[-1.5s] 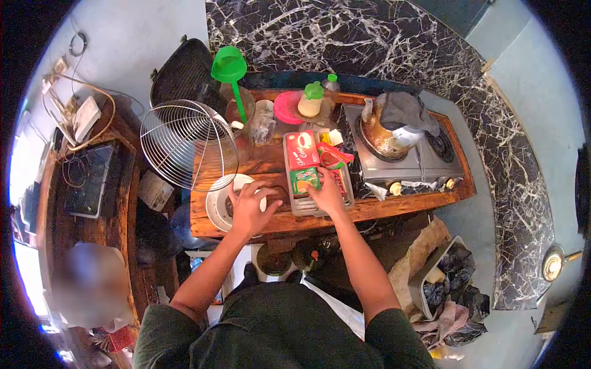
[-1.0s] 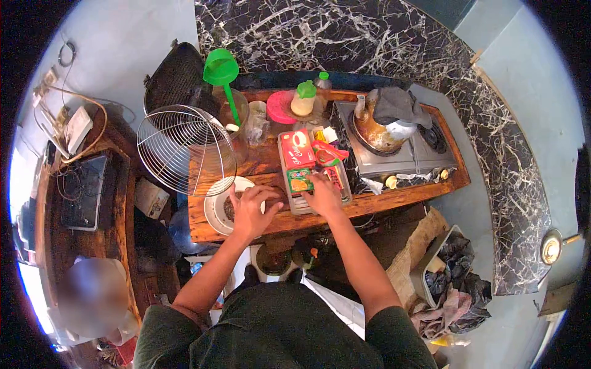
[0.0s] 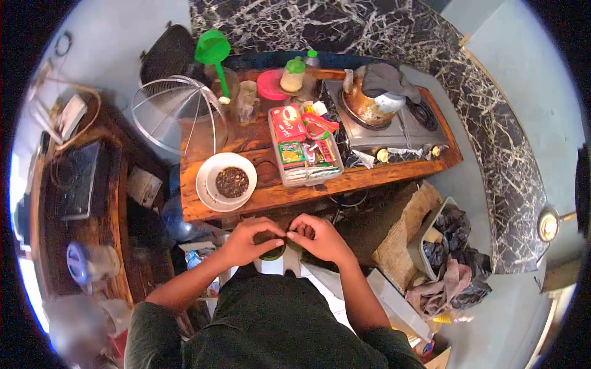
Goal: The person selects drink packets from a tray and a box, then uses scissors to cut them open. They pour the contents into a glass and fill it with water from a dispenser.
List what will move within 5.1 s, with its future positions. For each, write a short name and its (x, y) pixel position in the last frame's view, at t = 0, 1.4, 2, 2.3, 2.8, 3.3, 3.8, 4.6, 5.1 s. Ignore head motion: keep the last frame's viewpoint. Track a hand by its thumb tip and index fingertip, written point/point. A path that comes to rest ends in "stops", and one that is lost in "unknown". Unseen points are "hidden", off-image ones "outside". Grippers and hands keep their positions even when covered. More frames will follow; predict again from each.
left hand: (281, 242)/(281, 236) outside outside outside outside outside outside outside outside
right hand: (290, 237)/(296, 231) outside outside outside outside outside outside outside outside

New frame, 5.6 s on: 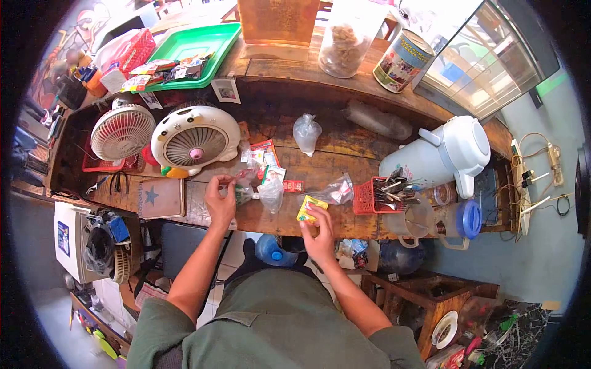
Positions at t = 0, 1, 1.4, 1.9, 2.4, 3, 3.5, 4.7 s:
yellow NutriSari packet: (312, 208) (306, 206) (310, 208) (308, 208) (310, 208) (311, 208) (313, 210) (278, 215)
orange Jasjus packet: (244, 130) (244, 130) (270, 130) (278, 131) (287, 195) (335, 217) (342, 232) (335, 227)
pink Jasjus packet: (244, 177) (321, 211) (328, 216) (325, 214) (315, 213) hidden hidden hidden
left hand: (233, 181)/(229, 180) (271, 150)/(257, 141) (272, 146)/(267, 137) (271, 139)/(267, 134) (267, 192)/(269, 182) (318, 236)/(317, 233) (291, 228)/(293, 219) (273, 216)/(272, 207)
right hand: (302, 223)/(309, 212) (319, 212)/(320, 204) (327, 216)/(329, 208) (323, 215)/(326, 207) (314, 212)/(317, 203) (336, 215)/(345, 201) (343, 227)/(348, 215) (334, 226)/(335, 210)

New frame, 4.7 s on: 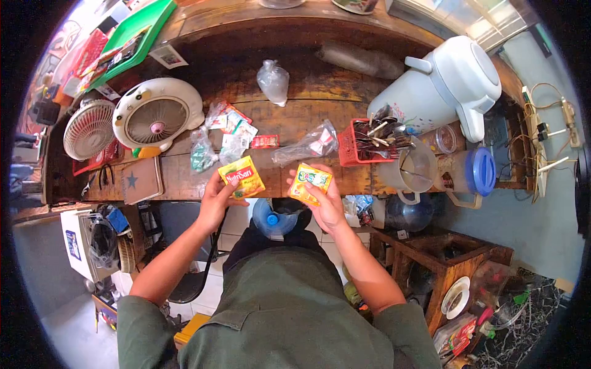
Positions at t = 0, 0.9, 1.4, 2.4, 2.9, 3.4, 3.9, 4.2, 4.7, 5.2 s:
yellow NutriSari packet: (242, 177) (200, 212) (327, 285) (419, 356) (455, 340) (456, 339) (454, 338) (454, 339) hidden hidden
orange Jasjus packet: (310, 184) (247, 249) (368, 340) outside (444, 366) outside (447, 367) (448, 360) (462, 346) (460, 344)
left hand: (235, 179)/(237, 169) (198, 215)/(201, 204) (321, 292)/(336, 275) (413, 358)/(422, 356) (448, 343)/(458, 341) (451, 340)/(460, 340) (449, 342)/(456, 338) (450, 341)/(458, 337) (448, 341)/(456, 341) (451, 337)/(455, 337)
right hand: (308, 183)/(309, 164) (256, 245)/(265, 220) (368, 331)/(380, 319) outside (438, 365)/(440, 363) (440, 368)/(442, 366) (442, 363)/(444, 362) (444, 356)/(446, 355) (455, 338)/(458, 340) (454, 341)/(455, 341)

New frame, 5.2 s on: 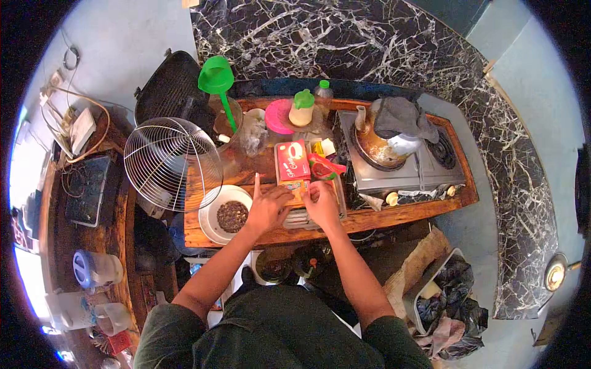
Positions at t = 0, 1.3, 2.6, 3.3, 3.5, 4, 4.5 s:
left hand: (288, 208)/(291, 197) (289, 206)/(290, 194) (194, 322)/(188, 319) outside outside outside outside
right hand: (303, 193)/(310, 184) (302, 207)/(308, 189) (199, 287)/(192, 279) outside outside outside outside

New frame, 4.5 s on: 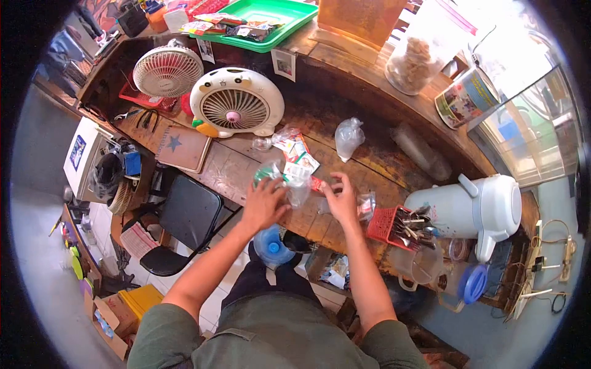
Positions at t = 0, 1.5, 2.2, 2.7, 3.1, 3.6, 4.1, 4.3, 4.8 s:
small white sachet: hidden (256, 197) (308, 325) outside outside hidden hidden hidden hidden
small white sachet: hidden (319, 216) (337, 355) outside outside outside hidden hidden hidden
clear plastic bag with green print: (268, 173) (279, 185) stops
left hand: (287, 206)/(287, 189) (255, 186)/(261, 187) (304, 329)/(310, 321) outside outside outside outside outside outside
right hand: (323, 184)/(332, 176) (316, 217)/(318, 215) (333, 356)/(340, 350) outside outside outside outside stops

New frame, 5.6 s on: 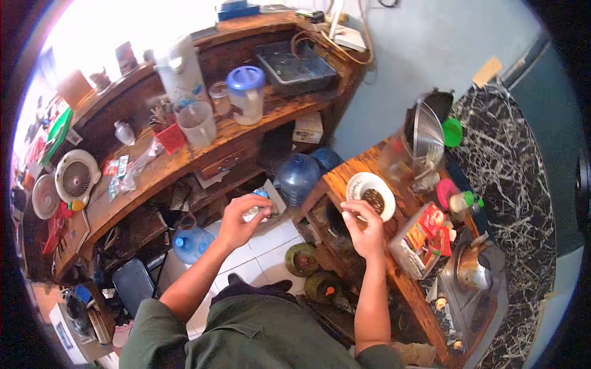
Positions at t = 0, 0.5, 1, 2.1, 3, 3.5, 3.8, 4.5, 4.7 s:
clear drinking glass: hidden hidden (276, 60) (278, 48) (111, 189) (94, 203) (95, 195) stops
left hand: (270, 214)/(271, 209) (139, 204)/(139, 198) (169, 161)/(168, 157) (193, 149)/(192, 146) (126, 202)/(113, 182) (103, 204)/(90, 200) (104, 193)/(94, 193) (93, 216)/(84, 213) (83, 246)/(76, 246)
right hand: (347, 213)/(345, 206) (192, 187)/(190, 179) (279, 74)/(283, 73) (268, 53)/(283, 41) (113, 202)/(108, 176) (91, 207)/(95, 181) (105, 198)/(106, 180) (90, 215)/(88, 209) unknown

